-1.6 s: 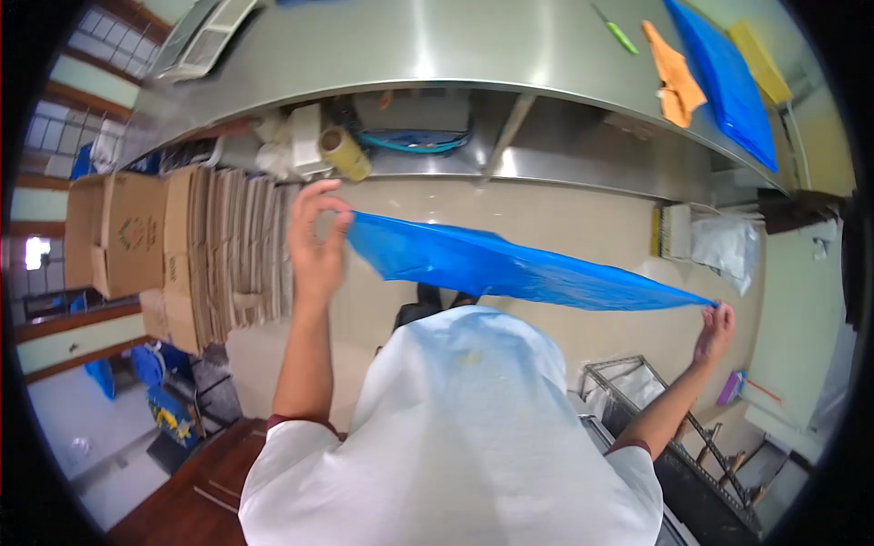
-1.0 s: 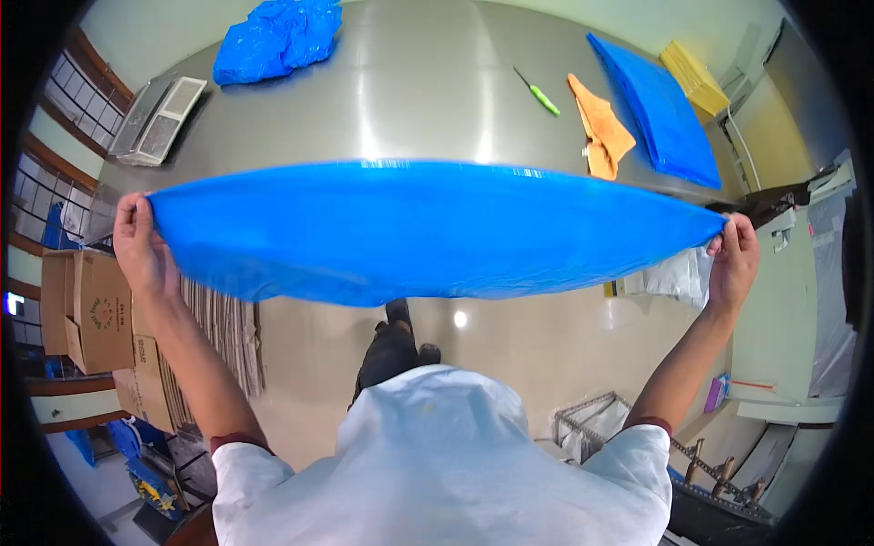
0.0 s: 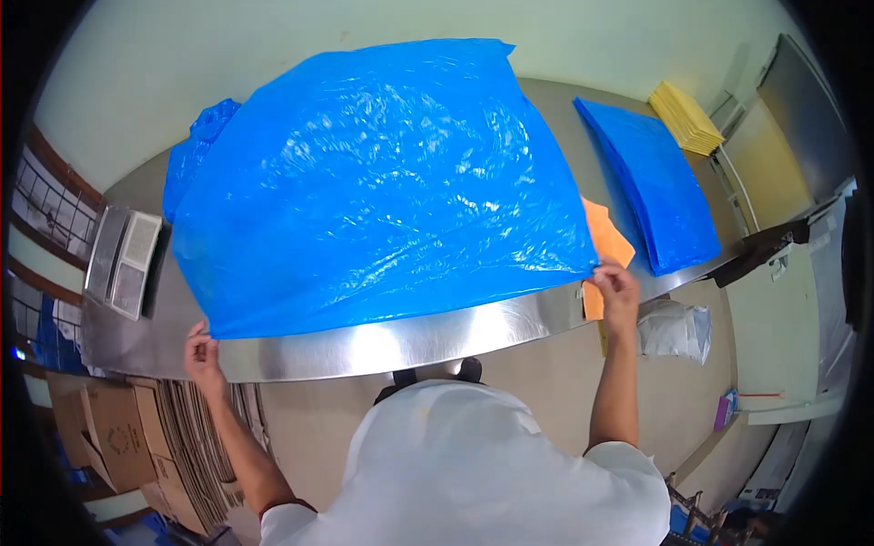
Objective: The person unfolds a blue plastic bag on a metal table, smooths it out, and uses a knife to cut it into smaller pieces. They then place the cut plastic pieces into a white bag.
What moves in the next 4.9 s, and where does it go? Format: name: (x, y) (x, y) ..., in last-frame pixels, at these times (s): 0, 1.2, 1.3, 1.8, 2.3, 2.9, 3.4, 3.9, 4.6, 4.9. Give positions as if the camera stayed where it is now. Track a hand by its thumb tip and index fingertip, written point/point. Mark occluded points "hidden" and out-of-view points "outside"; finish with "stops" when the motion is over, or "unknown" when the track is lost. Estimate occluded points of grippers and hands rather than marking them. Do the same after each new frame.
large blue plastic bag: (382, 184) (400, 254) (402, 255) (397, 253) (395, 251) (397, 256) (408, 232) (397, 250) (399, 259) (392, 292)
knife with green handle: (531, 229) (531, 229) (531, 229) (564, 216) stops
left hand: (212, 337)/(208, 339) (252, 375)/(250, 369) (252, 378)/(250, 370) (250, 380)/(249, 369) (254, 377)/(251, 368) (264, 389)/(258, 375) (219, 338)/(213, 327) (282, 162)/(273, 173) (279, 285)/(273, 283) (291, 307)/(287, 306)
right hand: (597, 273)/(597, 270) (570, 275)/(568, 267) (561, 242)/(558, 232) (573, 241)/(579, 223) (514, 303)/(534, 268) unknown

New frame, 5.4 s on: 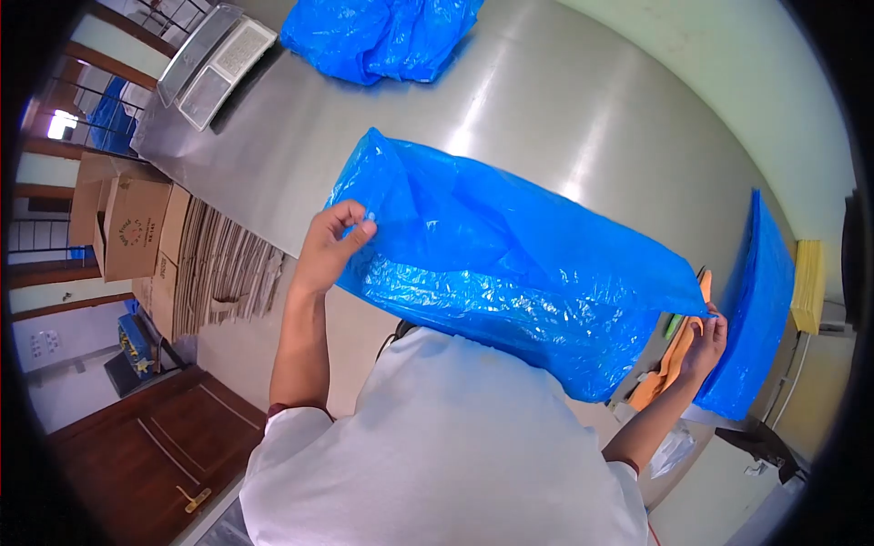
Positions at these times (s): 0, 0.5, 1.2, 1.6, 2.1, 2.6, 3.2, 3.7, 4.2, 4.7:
large blue plastic bag: (505, 259) (512, 258) (495, 236) (496, 234) (495, 222) (546, 190) (526, 207) (538, 213) stops
left hand: (377, 225)/(369, 231) (321, 101)/(330, 112) (284, 90)/(290, 75) (284, 112)/(282, 91) (291, 78)/(290, 64) outside (416, 14)/(418, 9) (560, 168)/(572, 129) (544, 188)/(549, 149) (552, 200)/(560, 160)
right hand: (713, 318)/(712, 312) (732, 304)/(730, 296) (739, 298)/(736, 293) (741, 297)/(739, 293) (746, 292)/(744, 284) (762, 230)/(760, 231) (702, 192)/(701, 197) (668, 215)/(694, 201) (648, 221)/(677, 210) (608, 330)/(649, 305)

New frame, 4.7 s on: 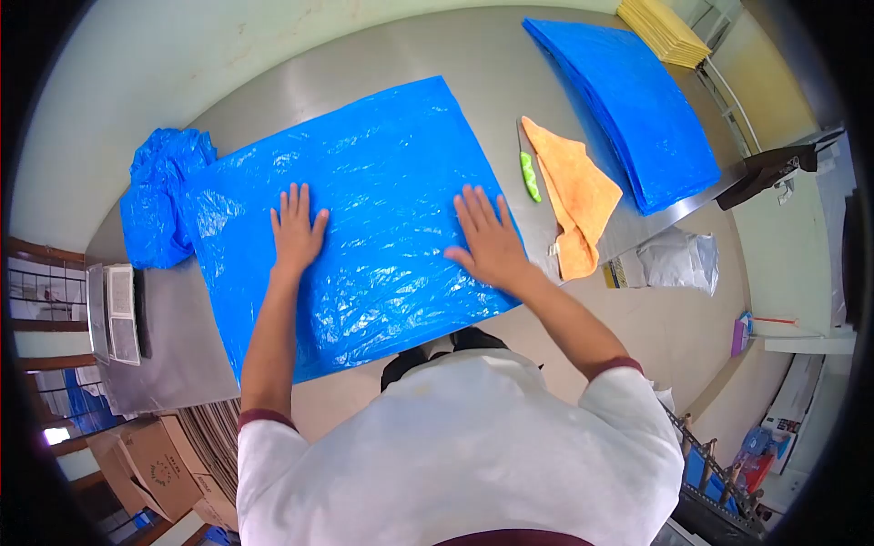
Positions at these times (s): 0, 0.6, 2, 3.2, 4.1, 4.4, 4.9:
large blue plastic bag: (355, 225) (355, 225) (371, 214) (369, 219) stops
left hand: (327, 214)/(308, 185) (479, 146)/(461, 116) (466, 104)/(448, 81) (418, 77)/(424, 74) (431, 75)/(433, 74) stops
right hand: (448, 252)/(463, 200) (484, 301)/(501, 252) (536, 276)/(546, 261) (537, 286)/(535, 262) stops

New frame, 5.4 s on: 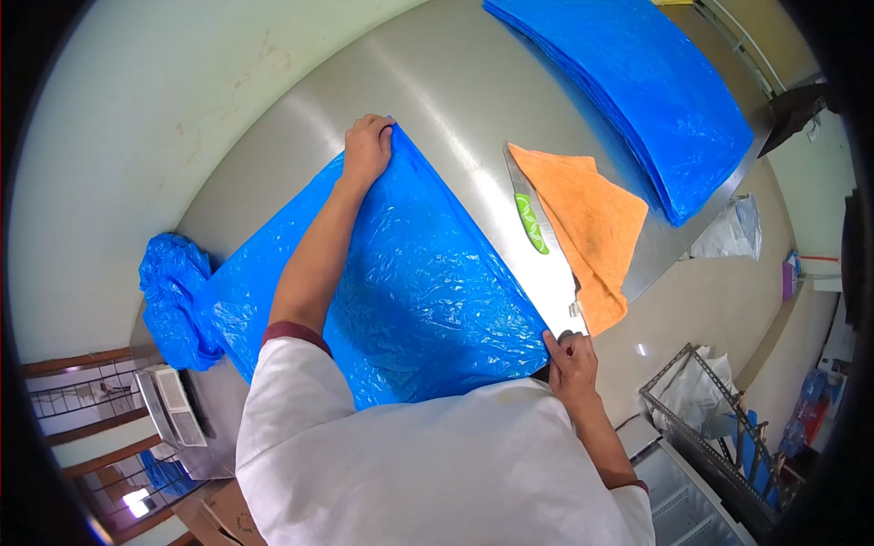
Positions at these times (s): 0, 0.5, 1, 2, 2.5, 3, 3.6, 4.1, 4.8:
knife with green handle: (523, 201) (523, 201) (523, 201) (523, 201) (523, 201) (523, 201) (545, 227) (590, 386) (583, 384)
left hand: (391, 130)/(392, 120) (428, 160)/(392, 119) (440, 179)/(395, 122) (531, 283)/(509, 223) (552, 335)/(521, 279) (552, 336)/(510, 290) (552, 357)/(510, 289) (549, 361)/(511, 288) unknown
right hand: (556, 356)/(546, 335) (557, 358)/(549, 336) (559, 360)/(554, 340) (557, 372)/(554, 354) (597, 344)/(601, 322) (604, 290)/(608, 266) (550, 267)/(553, 242) (596, 403)/(596, 397) (589, 402)/(587, 394)

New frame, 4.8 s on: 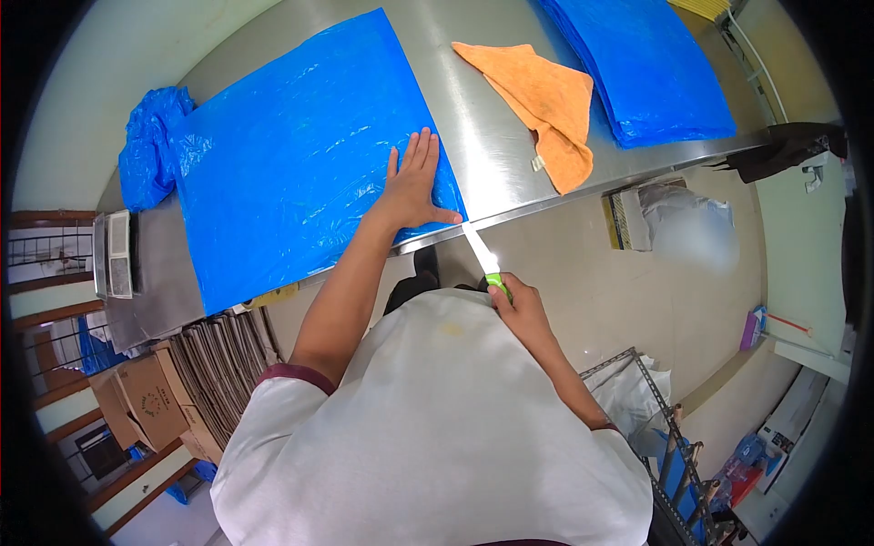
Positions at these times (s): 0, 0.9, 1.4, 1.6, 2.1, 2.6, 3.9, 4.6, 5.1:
knife with green handle: (492, 272) (486, 270) (490, 272) (487, 272) (487, 262) (478, 253) (468, 227) (466, 226) (474, 234)
right hand: (493, 289)/(495, 285) (485, 288)/(485, 287) (489, 291)/(488, 286) (490, 291)/(489, 286) (487, 281)/(485, 277) (478, 270)/(476, 265) (472, 240)/(467, 210) (473, 243)/(465, 214) (481, 248)/(474, 220)

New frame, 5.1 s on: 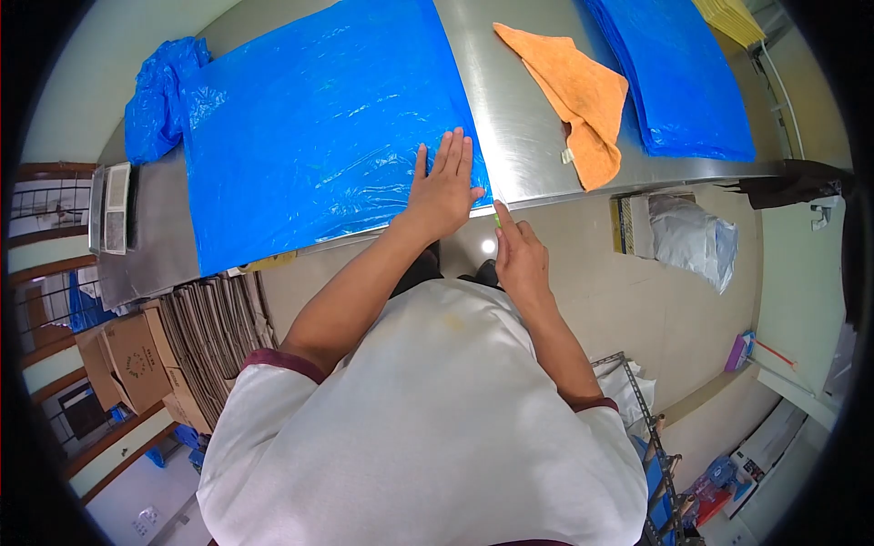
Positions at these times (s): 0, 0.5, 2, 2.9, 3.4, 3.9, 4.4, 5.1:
knife with green handle: (497, 218) (491, 178) (485, 141) (472, 101) (467, 94) (467, 82) (460, 61) (456, 48)
right hand: (503, 234)/(500, 204) (500, 196)/(498, 171) (494, 172)/(492, 141) (479, 128)/(480, 98) (472, 108)/(473, 84) (473, 105)/(473, 81) (466, 79)/(467, 59) (462, 66)/(461, 46)

